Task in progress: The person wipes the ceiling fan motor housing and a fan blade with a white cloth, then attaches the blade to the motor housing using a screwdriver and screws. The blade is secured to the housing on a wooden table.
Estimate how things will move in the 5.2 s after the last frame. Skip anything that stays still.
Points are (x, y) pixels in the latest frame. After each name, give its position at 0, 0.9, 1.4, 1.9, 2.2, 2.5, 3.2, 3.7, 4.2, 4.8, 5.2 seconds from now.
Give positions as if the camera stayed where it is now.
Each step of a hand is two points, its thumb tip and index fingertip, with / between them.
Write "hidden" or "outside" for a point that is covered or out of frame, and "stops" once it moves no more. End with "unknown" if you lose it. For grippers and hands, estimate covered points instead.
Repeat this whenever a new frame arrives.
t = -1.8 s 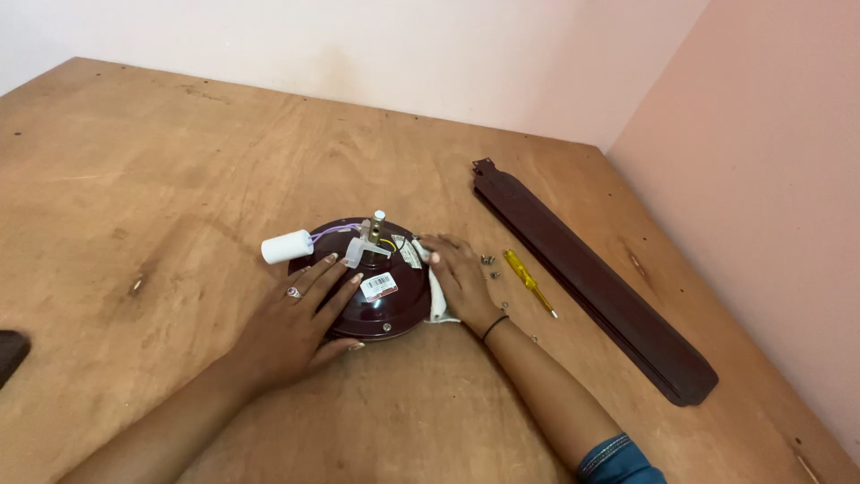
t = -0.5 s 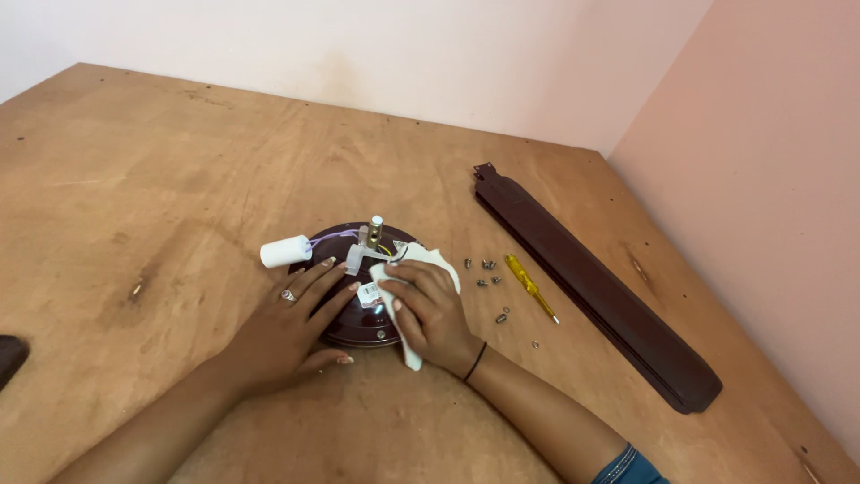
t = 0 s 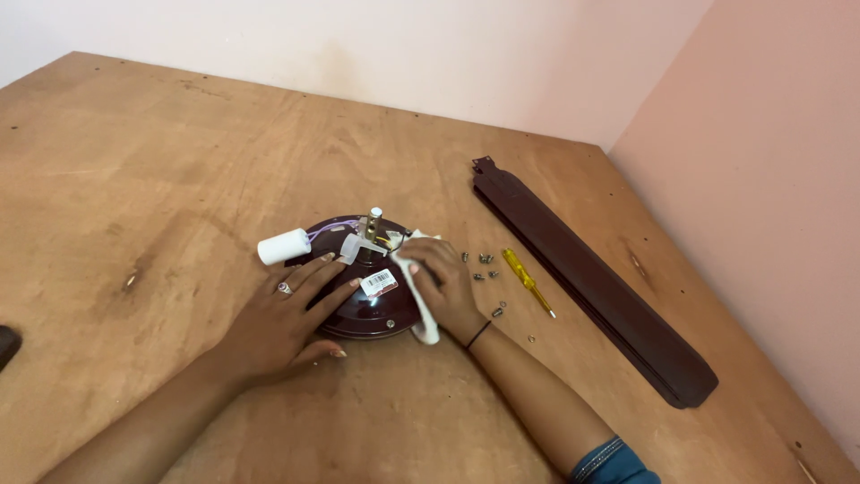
white cloth: (419, 286) (426, 284) (427, 285) (429, 285) (399, 286) (398, 286) (398, 288) (418, 283) (415, 284) (408, 282) (431, 287)
left hand: (345, 351)/(352, 278) (380, 226)/(387, 208) (380, 230)/(382, 211) (379, 226)/(384, 215) (369, 211)/(378, 225) (367, 213)/(380, 226) (372, 220)/(380, 228) (370, 223)/(359, 194) (378, 243)/(360, 197) (351, 272)/(329, 214) (317, 245)/(291, 208)
right hand: (413, 264)/(403, 252) (429, 254)/(419, 244) (431, 257)/(421, 245) (431, 256)/(421, 244) (386, 312)/(372, 304) (387, 312)/(374, 307) (378, 326)/(365, 305) (415, 268)/(410, 272) (405, 290)/(393, 270) (406, 294)/(392, 283) (428, 257)/(417, 241)

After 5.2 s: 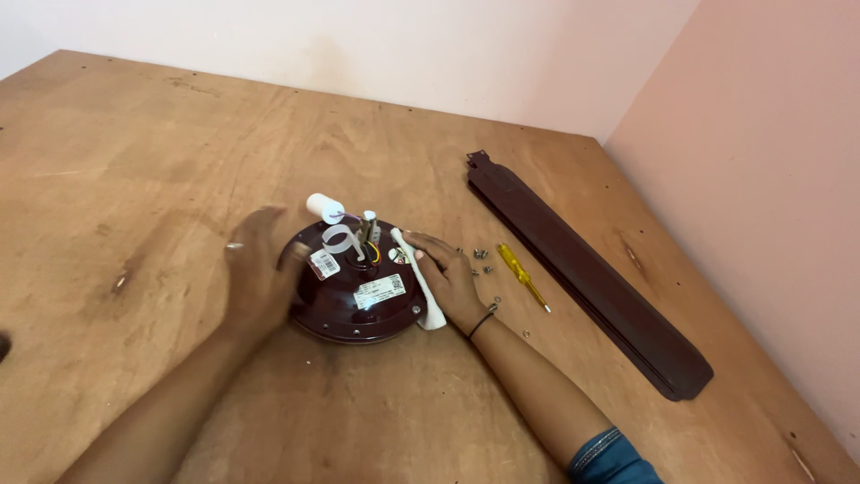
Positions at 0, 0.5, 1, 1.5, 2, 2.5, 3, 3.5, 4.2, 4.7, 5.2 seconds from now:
white cloth: (422, 282) (410, 286) (391, 286) (413, 285) (385, 288) (420, 280) (498, 242) (617, 283) (625, 271) (638, 284) (624, 250)
round maroon fan motor housing: (356, 280) (351, 277) (352, 279) (349, 281) (352, 278) (354, 278) (356, 280) (356, 277) (353, 273) (354, 263) (358, 258)
maroon fan blade: (586, 277) (586, 277) (586, 277) (586, 277) (586, 277) (586, 277) (586, 277) (586, 277) (577, 262) (582, 257) (555, 200)
left hand: (304, 242)/(276, 205) (345, 283)/(327, 228) (328, 267)/(310, 229) (289, 240)/(296, 237) (334, 271)/(315, 228) (327, 265)/(312, 230) (324, 260)/(313, 230) (320, 259)/(315, 233) (368, 327)/(362, 268) (409, 313)/(409, 277) (403, 317)/(399, 261)
right hand: (419, 252)/(407, 237) (403, 270)/(391, 256) (385, 292)/(370, 284) (407, 254)/(392, 238) (377, 308)/(365, 290) (417, 249)/(405, 239) (512, 220)/(502, 211) (632, 260)/(630, 247) (554, 282)/(577, 233) (562, 276)/(585, 223) (562, 269)/(596, 207)

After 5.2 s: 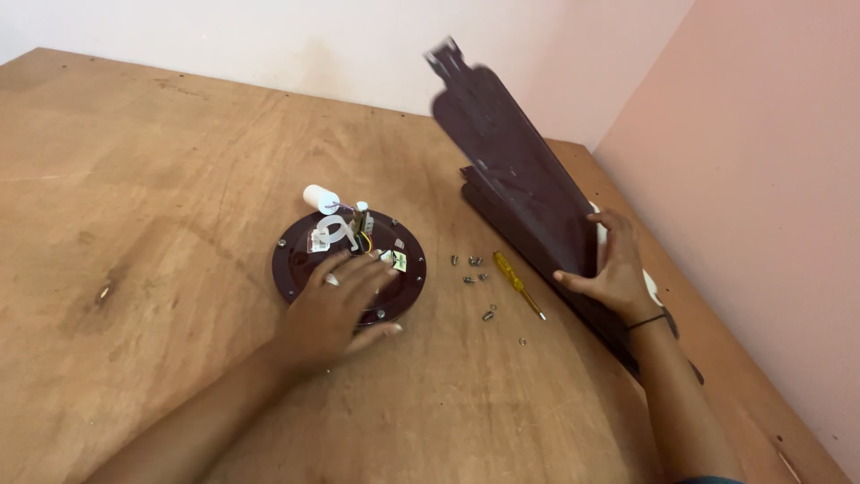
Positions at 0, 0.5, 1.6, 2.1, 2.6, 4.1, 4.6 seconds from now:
white cloth: (618, 258) (562, 263) (442, 258) (526, 275) (523, 274) (389, 284) (572, 266)
maroon fan blade: (554, 211) (436, 253) (453, 280) (460, 286) (456, 289) stops
left hand: (395, 328)/(391, 270) (305, 234)/(339, 266) (346, 305)/(348, 290) (358, 311)/(359, 302) (355, 312)/(355, 306) (369, 332)/(362, 316) (370, 330)/(359, 322)
right hand: (556, 277)/(590, 214) (497, 323)/(497, 254) (403, 284)/(390, 245) (512, 269)/(505, 245) (505, 271)/(493, 258) (377, 306)/(356, 269) (561, 256)/(563, 240)

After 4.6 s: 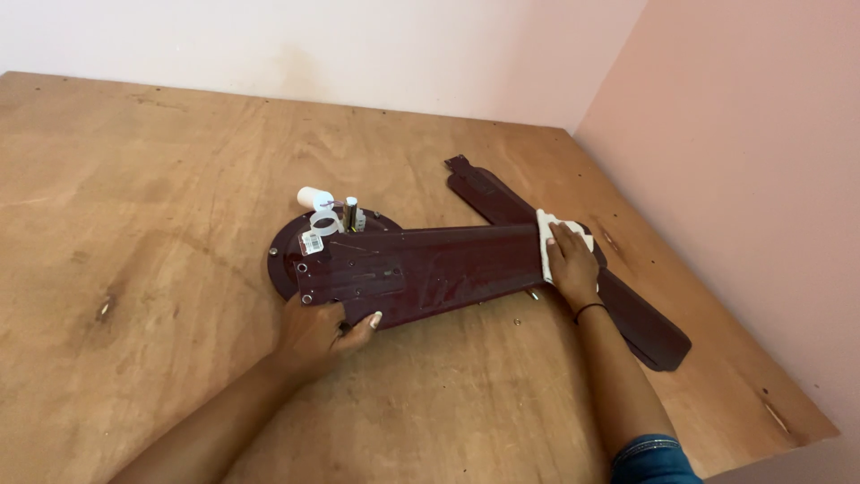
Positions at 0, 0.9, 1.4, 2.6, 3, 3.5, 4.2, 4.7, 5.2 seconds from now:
white cloth: (560, 246) (460, 241) (578, 244) (529, 228) (423, 232) (510, 220) (387, 274) (531, 237) (421, 247)
maroon fan blade: (450, 266) (445, 263) (452, 265) (468, 265) (452, 249) (442, 252) (444, 254) (439, 262) (437, 251)
left hand: (371, 320)/(359, 314) (354, 308)/(335, 325) (350, 298)/(348, 271) (369, 308)/(369, 283) (366, 293)/(371, 293) (355, 285)/(358, 298) (336, 295)/(349, 298) (351, 286)/(366, 292) (345, 281)/(352, 288)
right hand: (549, 238)/(550, 222) (457, 237)/(446, 217) (576, 240)/(578, 232) (535, 238)/(522, 222) (416, 286)/(418, 226) (514, 232)/(515, 213) (396, 291)/(384, 266) (534, 237)/(528, 221) (425, 263)/(413, 230)

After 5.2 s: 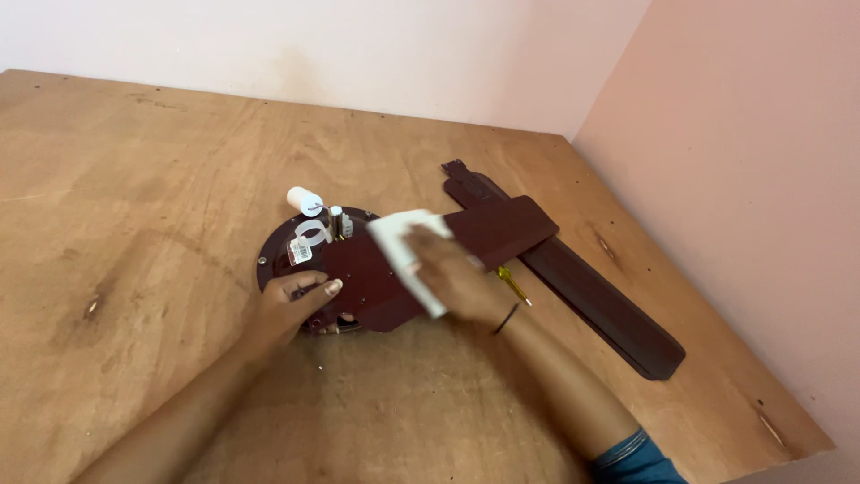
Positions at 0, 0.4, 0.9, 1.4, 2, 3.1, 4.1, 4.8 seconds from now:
white cloth: (414, 253) (433, 229) (561, 235) (385, 259) (554, 234) (441, 237) (383, 261) (546, 242)
left hand: (336, 285)/(344, 293) (328, 289)/(333, 294) (322, 282)/(324, 296) (319, 284)/(320, 296) (318, 283)/(315, 297) (319, 296)/(320, 293) stops
right hand: (418, 269)/(406, 235) (438, 234)/(440, 211) (556, 239)/(567, 228) (354, 282)/(365, 226) (546, 234)/(557, 221) (438, 243)/(443, 221) (346, 301)/(344, 254) (534, 228)/(544, 211)

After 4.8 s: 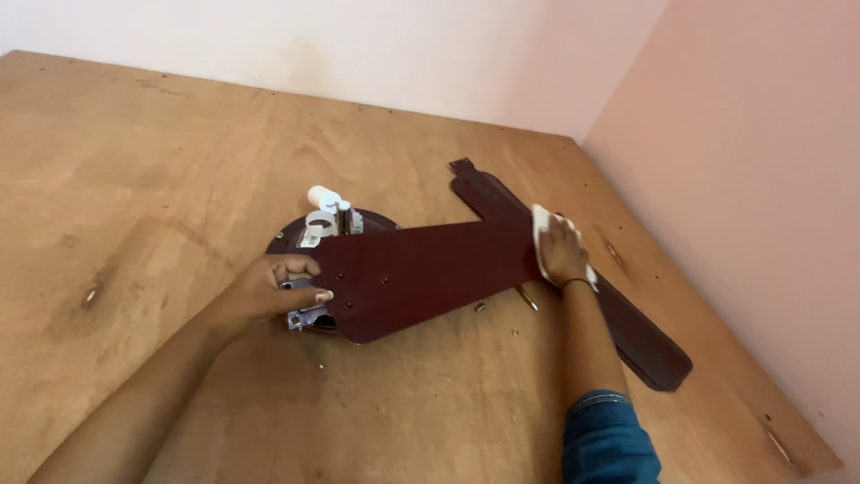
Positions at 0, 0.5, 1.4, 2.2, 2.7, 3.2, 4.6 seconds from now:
white cloth: (554, 243) (503, 249) (460, 254) (568, 246) (498, 266) (375, 294) (568, 257)
left hand: (326, 296)/(328, 291) (330, 287)/(323, 293) (324, 275)/(324, 293) (332, 278)/(332, 297) (331, 279)/(324, 299) (327, 284)/(323, 300) (327, 274)/(324, 296)
right hand: (542, 229)/(553, 212) (492, 242)/(498, 213) (444, 241)/(453, 208) (557, 233)/(573, 227) (481, 261)/(495, 228) (356, 334)/(343, 278) (555, 256)/(554, 238)

